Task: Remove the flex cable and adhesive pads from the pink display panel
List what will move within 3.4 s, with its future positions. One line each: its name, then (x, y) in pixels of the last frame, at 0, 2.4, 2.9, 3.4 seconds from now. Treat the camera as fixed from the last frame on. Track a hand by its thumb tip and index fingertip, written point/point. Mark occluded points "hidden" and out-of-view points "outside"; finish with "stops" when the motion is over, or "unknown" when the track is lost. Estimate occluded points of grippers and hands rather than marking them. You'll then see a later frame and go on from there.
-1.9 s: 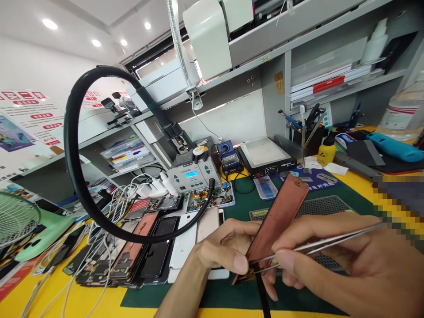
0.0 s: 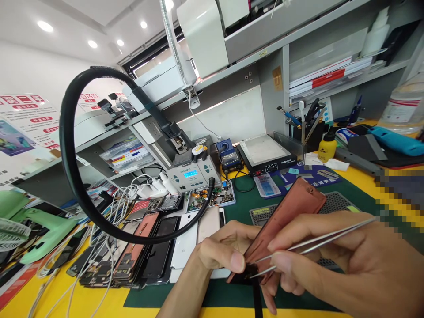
pink display panel: (280, 225) (275, 237) (294, 234) (279, 222)
metal tweezers: (313, 245) hidden (351, 170) hidden
left hand: (247, 273)/(279, 264) (238, 223)/(275, 224) (240, 216)/(286, 219) (251, 211)/(275, 211)

